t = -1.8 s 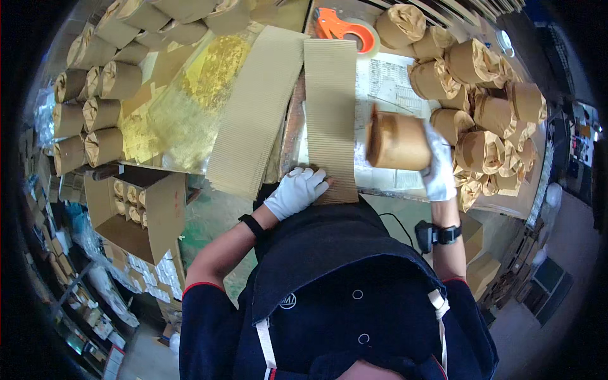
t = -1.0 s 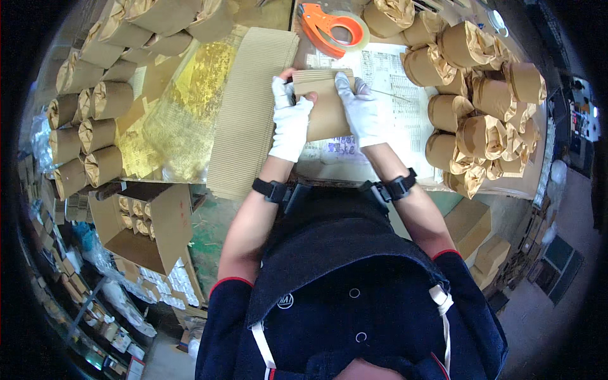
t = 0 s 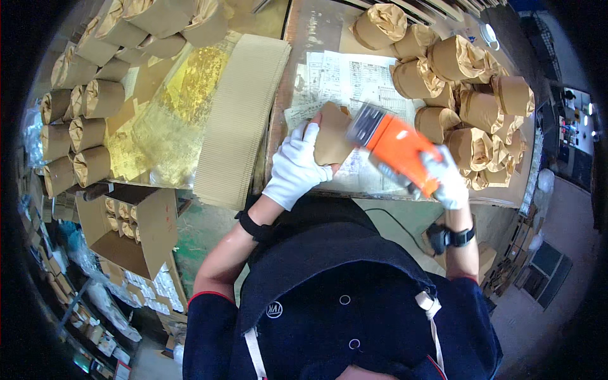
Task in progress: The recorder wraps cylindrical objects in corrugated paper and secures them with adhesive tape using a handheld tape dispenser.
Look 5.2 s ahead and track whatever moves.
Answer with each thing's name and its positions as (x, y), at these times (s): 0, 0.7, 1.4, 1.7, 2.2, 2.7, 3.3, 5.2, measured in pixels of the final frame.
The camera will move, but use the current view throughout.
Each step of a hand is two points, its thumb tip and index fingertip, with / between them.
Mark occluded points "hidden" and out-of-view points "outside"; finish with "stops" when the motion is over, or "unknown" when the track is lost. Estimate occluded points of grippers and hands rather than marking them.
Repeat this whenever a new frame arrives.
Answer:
orange tape dispenser: (394, 147) (367, 185) (324, 33) (330, 35) (330, 35) (330, 35) (330, 35) (363, 172)
brown paper-covered cylinder: (332, 135) (333, 156) (226, 158) (108, 125) (105, 130) stops
brown paper-covered cylinder: (469, 149) (469, 149) (469, 149) (469, 149) (471, 147) (466, 150) (312, 146) (338, 130)
corrugated paper strip: (332, 135) (325, 166) (240, 157) (115, 123) (109, 129) stops
corrugated paper strip: (238, 119) (238, 119) (238, 119) (238, 119) (246, 104) (258, 118) (308, 102) (337, 130)
left hand: (337, 167)/(319, 114) (325, 180)/(325, 131) (206, 173)/(216, 167) (110, 136)/(119, 134) (239, 176)/(211, 140) (299, 175)/(269, 139) (308, 174)/(307, 165) (339, 145)/(339, 95)
right hand: (422, 156)/(401, 158) (367, 176)/(375, 187) (333, 50)/(341, 38) (373, 114)/(373, 101) (463, 135)/(477, 147) (484, 138)/(476, 133) (324, 120)/(331, 123) (369, 172)/(373, 188)

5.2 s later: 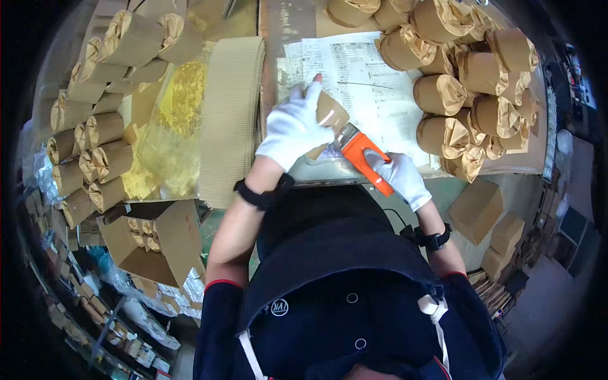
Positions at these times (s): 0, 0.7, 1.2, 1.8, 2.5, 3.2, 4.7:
orange tape dispenser: (364, 157) (336, 57) (345, 59) (345, 59) (345, 59) (345, 59) (364, 163)
brown paper-covered cylinder: (325, 119) (282, 178) (129, 195) (123, 193) stops
brown paper-covered cylinder: (352, 9) (352, 9) (357, 2) (388, 5) (324, 141) (289, 114) (329, 132)
corrugated paper strip: (325, 119) (274, 163) (131, 191) stops
corrugated paper strip: (229, 119) (229, 119) (229, 119) (231, 126) (298, 109) (292, 111) (328, 132)
left hand: (333, 133)/(323, 82) (266, 184)/(261, 162) (130, 210)/(140, 198) (230, 173)/(194, 146) (307, 195)/(307, 181) (284, 109)/(275, 94) (335, 145)/(328, 100)
right hand: (369, 156)/(378, 171) (337, 68)/(356, 63) (354, 10)/outside (398, 3)/outside (341, 121)/(331, 116) (308, 84)/(326, 69) (364, 157)/(376, 174)

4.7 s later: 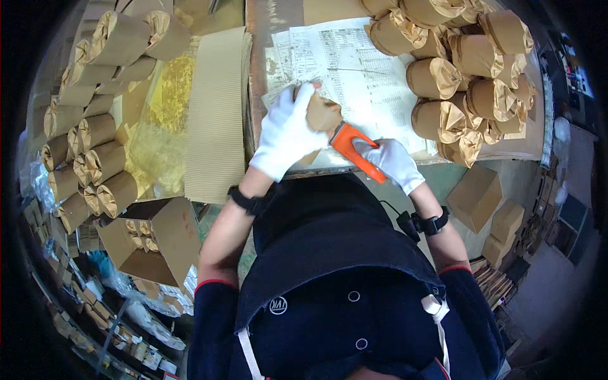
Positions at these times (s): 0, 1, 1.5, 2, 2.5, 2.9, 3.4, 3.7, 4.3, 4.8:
orange tape dispenser: (357, 150) (299, 1) (299, 1) (299, 1) (299, 1) (299, 1) (299, 1) (291, 2) (358, 119) (362, 130)
brown paper-covered cylinder: (318, 119) (117, 120) (105, 112) stops
brown paper-covered cylinder: (435, 8) (435, 8) (433, 3) (427, 2) (306, 119) (297, 115) (283, 95) (299, 102) (303, 98) (330, 104)
corrugated paper strip: (318, 119) (127, 114) (111, 111) stops
corrugated paper strip: (216, 114) (216, 114) (224, 103) (208, 112) (287, 80) (295, 81) (291, 94) (308, 102) (310, 99) (330, 105)
left hand: (327, 132)/(317, 86) (114, 137)/(121, 131) (240, 171)/(199, 145) (225, 162)/(188, 139) (294, 173)/(303, 163) (296, 115)/(293, 96) (278, 94)/(262, 67) (320, 131)/(314, 107) (322, 129)/(294, 79) (337, 118)/(323, 68)
right hand: (357, 144)/(371, 162) (432, 5)/outside (465, 13)/outside outside (336, 88)/(328, 87) (310, 70)/(324, 64) (300, 52)/(308, 60) (296, 15)/(317, 6) (374, 125)/(379, 128) (358, 134)/(376, 132)

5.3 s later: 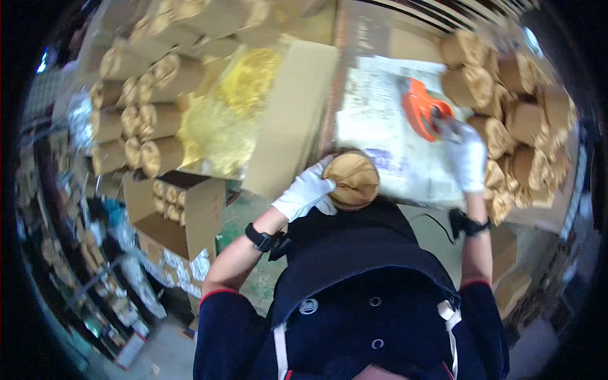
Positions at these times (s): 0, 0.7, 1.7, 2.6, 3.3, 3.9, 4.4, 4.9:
orange tape dispenser: (425, 109) (431, 109) (431, 109) (431, 109) (415, 104) (409, 170) (406, 180) (416, 104)
brown paper-covered cylinder: (351, 180) (356, 180) (184, 103) stops
brown paper-covered cylinder: (490, 176) (481, 175) (472, 177) (372, 140) (378, 133) (384, 133) (384, 140) (338, 174)
corrugated paper strip: (351, 166) (356, 164) (192, 103) stops
corrugated paper strip: (291, 116) (291, 116) (304, 108) (365, 104) (379, 134) (383, 133) (382, 140) (341, 162)
left hand: (331, 181)/(332, 158) (341, 180)/(333, 156) (300, 173)/(271, 134) (362, 151)/(368, 137) (372, 164)/(381, 140) (381, 165)/(385, 120) (384, 152)/(385, 103) (322, 181)/(323, 157)
right hand: (446, 126)/(451, 119) (481, 169)/(495, 180) (474, 173)/(479, 177) (385, 110)/(393, 103) (413, 95)/(422, 88) (415, 171)/(425, 175) (409, 175)/(418, 190) (437, 111)/(450, 116)

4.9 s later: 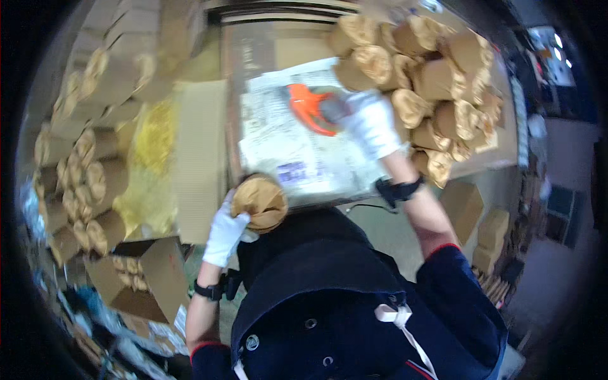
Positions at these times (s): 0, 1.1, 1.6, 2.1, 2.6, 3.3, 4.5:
orange tape dispenser: (313, 107) (315, 108) (315, 108) (315, 108) (315, 108) (334, 181) (335, 167)
brown paper-covered cylinder: (259, 202) (117, 215) stops
brown paper-covered cylinder: (467, 50) (477, 56) (309, 160) (263, 157) (267, 160) (279, 160) (251, 202)
corrugated paper strip: (259, 190) (124, 211) stops
corrugated paper strip: (201, 157) (201, 155) (264, 157) (255, 137) (271, 159) (281, 159) (250, 192)
left hand: (247, 214)/(241, 190) (220, 214)/(184, 186) (279, 215)/(280, 202) (250, 155)/(247, 141) (266, 184)/(266, 165) (294, 191)/(273, 144) (258, 226)/(235, 195)
right hand: (338, 106)/(353, 106) (500, 48)/(494, 40) (333, 133)/(325, 125) (260, 112)/(277, 104) (288, 111)/(286, 95) (348, 179)/(352, 186) (334, 163)/(349, 170)

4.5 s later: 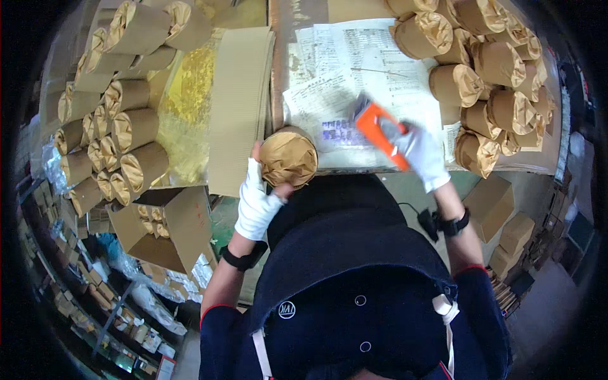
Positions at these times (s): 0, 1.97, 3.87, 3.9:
orange tape dispenser: (382, 131) (345, 38) (361, 39) (367, 46)
brown paper-covered cylinder: (288, 159) (73, 136) stops
brown paper-covered cylinder: (422, 34) (425, 42) (332, 108) (329, 108)
corrugated paper strip: (288, 147) (78, 134) stops
corrugated paper strip: (237, 106) (238, 91) (340, 107) (338, 107)
left hand: (293, 184)/(271, 149) (255, 166)/(222, 135) (338, 139)/(314, 88) (337, 140)/(313, 89)
right hand: (382, 127)/(396, 138) (416, 44)/(426, 43) (361, 44)/(362, 42) (380, 40)/(366, 46)

